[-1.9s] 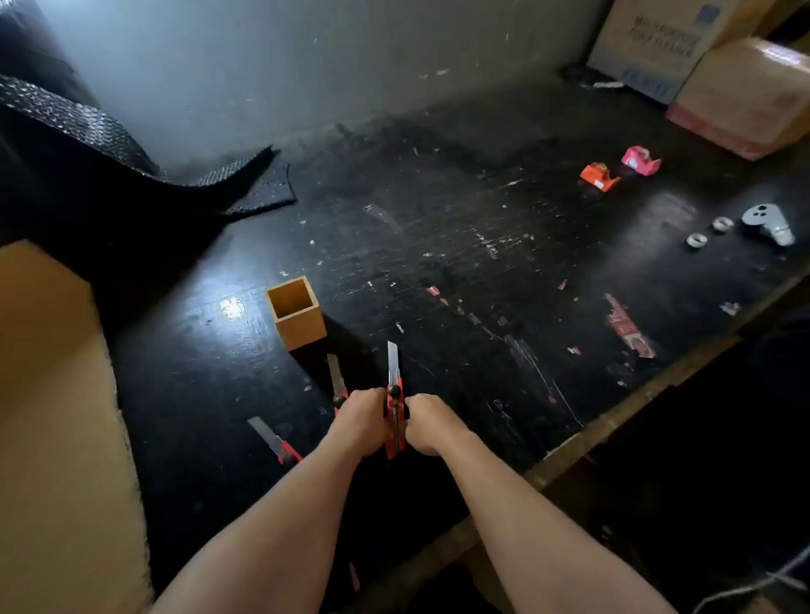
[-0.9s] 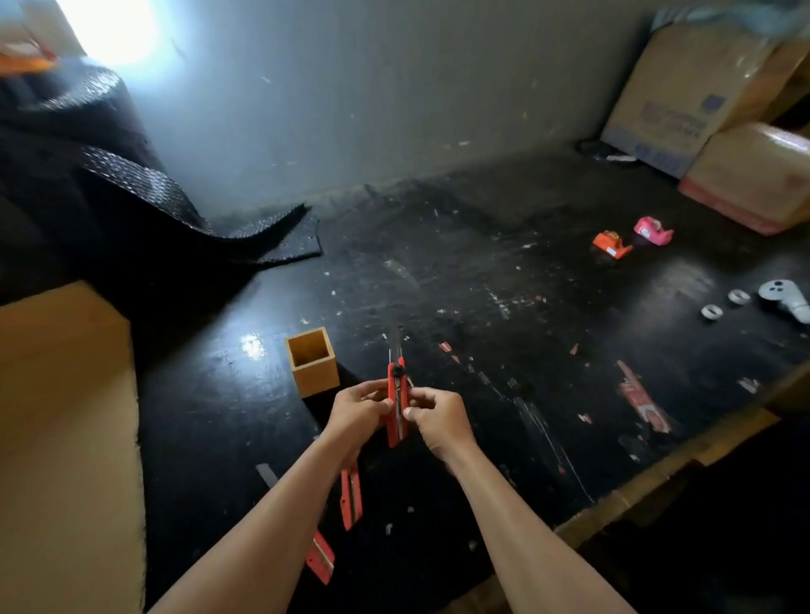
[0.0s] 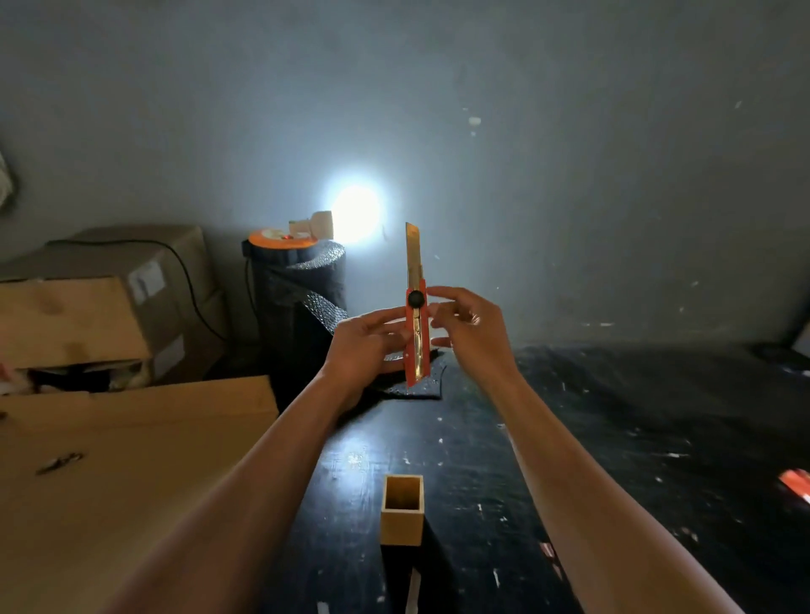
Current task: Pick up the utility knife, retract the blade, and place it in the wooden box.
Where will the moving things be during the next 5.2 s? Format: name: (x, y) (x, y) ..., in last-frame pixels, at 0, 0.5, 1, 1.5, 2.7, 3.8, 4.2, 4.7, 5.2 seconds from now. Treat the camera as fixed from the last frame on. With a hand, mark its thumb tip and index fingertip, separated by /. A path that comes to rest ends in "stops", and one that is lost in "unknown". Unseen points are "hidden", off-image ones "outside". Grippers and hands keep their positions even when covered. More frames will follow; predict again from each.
red utility knife: (416, 323) (413, 326) (411, 321) (406, 315) (410, 315) (410, 366) (407, 405) (402, 445) (405, 461)
left hand: (408, 341)/(415, 319) (406, 335)/(412, 312) (399, 332)/(415, 307) (400, 311)/(407, 301) (401, 310)/(408, 300) (402, 369)/(412, 359) (389, 449)/(385, 431) (403, 500)/(385, 465) (410, 510)/(396, 483)
right hand: (433, 304)/(428, 290) (419, 305)/(410, 292) (421, 320)/(412, 307) (416, 333)/(405, 322) (415, 342)/(410, 334) (414, 340)/(418, 331) (413, 398)/(415, 385) (407, 447)/(407, 445) (412, 470)/(407, 467)

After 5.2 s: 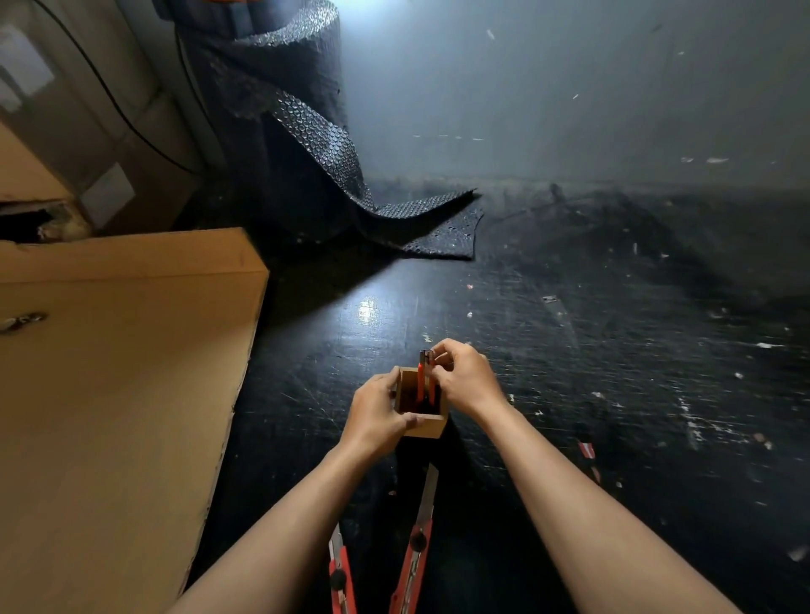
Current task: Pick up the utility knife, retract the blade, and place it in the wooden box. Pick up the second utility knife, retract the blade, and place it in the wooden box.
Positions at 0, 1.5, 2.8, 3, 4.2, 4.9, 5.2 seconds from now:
red utility knife: (415, 555) outside (469, 460) (462, 444) (464, 312) (462, 303) (450, 338)
left hand: (429, 419)/(413, 382) (412, 590)/(426, 568) (416, 339)/(443, 297) (418, 330)/(441, 281) (428, 271)/(443, 212) (432, 272)/(450, 212) (417, 313)/(437, 262)
right hand: (434, 370)/(428, 365) (424, 606)/(420, 589) (486, 286)/(452, 243) (473, 289)/(447, 256) (454, 322)/(447, 295) (464, 316)/(442, 300) (482, 275)/(480, 232)

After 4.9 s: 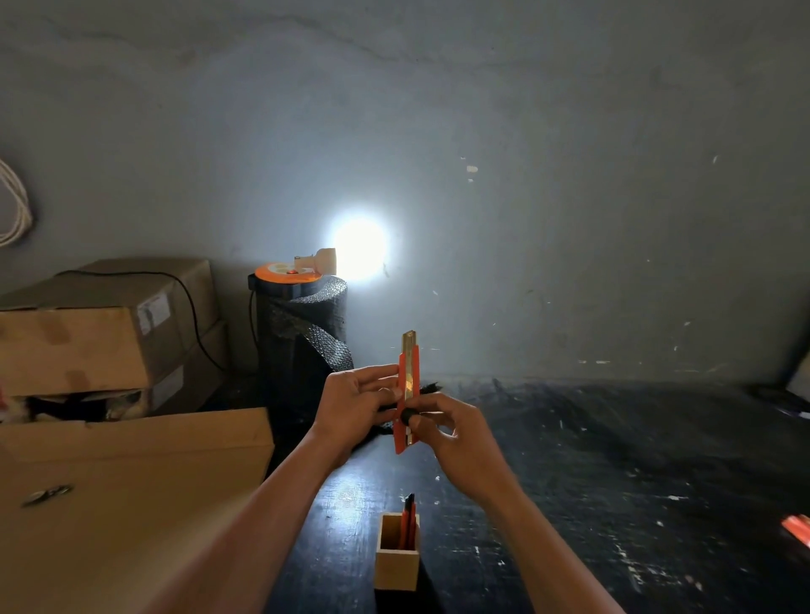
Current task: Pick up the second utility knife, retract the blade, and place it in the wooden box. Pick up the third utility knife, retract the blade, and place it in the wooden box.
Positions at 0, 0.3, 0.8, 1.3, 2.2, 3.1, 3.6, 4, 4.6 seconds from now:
red utility knife: (406, 392) (406, 415) (405, 454) (399, 495) (392, 521) stops
left hand: (399, 396)/(405, 373) (393, 419)/(402, 395) (379, 459)/(382, 446) (398, 540)/(375, 503) (392, 548)/(382, 514) outside outside outside outside
right hand: (412, 412)/(403, 405) (420, 398)/(419, 383) (406, 422)/(409, 416) (400, 468)/(402, 465) (402, 495)/(402, 491) outside outside outside outside

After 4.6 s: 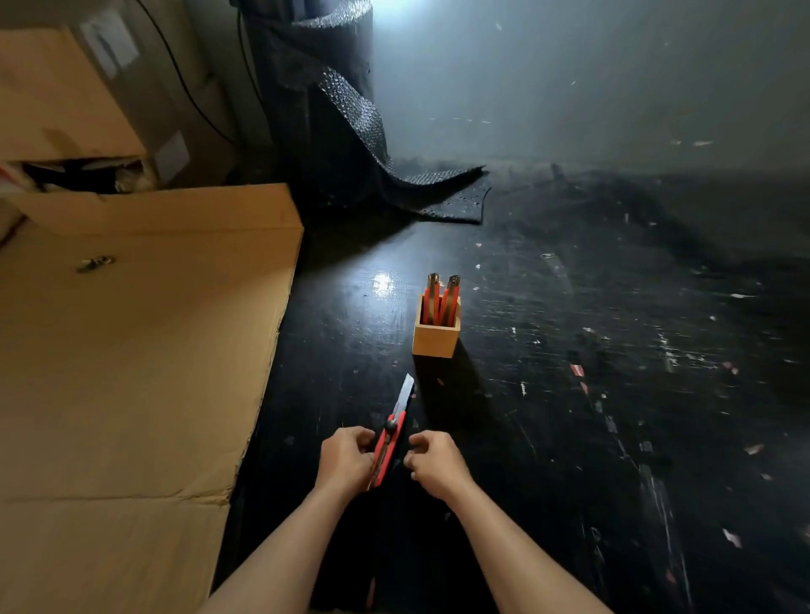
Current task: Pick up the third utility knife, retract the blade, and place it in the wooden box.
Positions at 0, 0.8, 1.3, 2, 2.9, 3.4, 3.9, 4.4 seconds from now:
red utility knife: (387, 439) (413, 370) (464, 224) (492, 144) (488, 113) (488, 116) (478, 143) (470, 190)
left hand: (377, 454)/(373, 433) (402, 389)/(411, 365) (449, 247)/(462, 214) (463, 184)/(484, 139) (468, 149)/(486, 97) (467, 149)/(480, 104) (453, 180)/(470, 134) (451, 212)/(457, 181)
right hand: (406, 458)/(408, 439) (421, 392)/(420, 373) (465, 231)/(472, 217) (488, 161)/(480, 151) (475, 174)/(478, 156) (483, 177)/(471, 158) (492, 155)/(502, 125) (476, 155)/(475, 151)

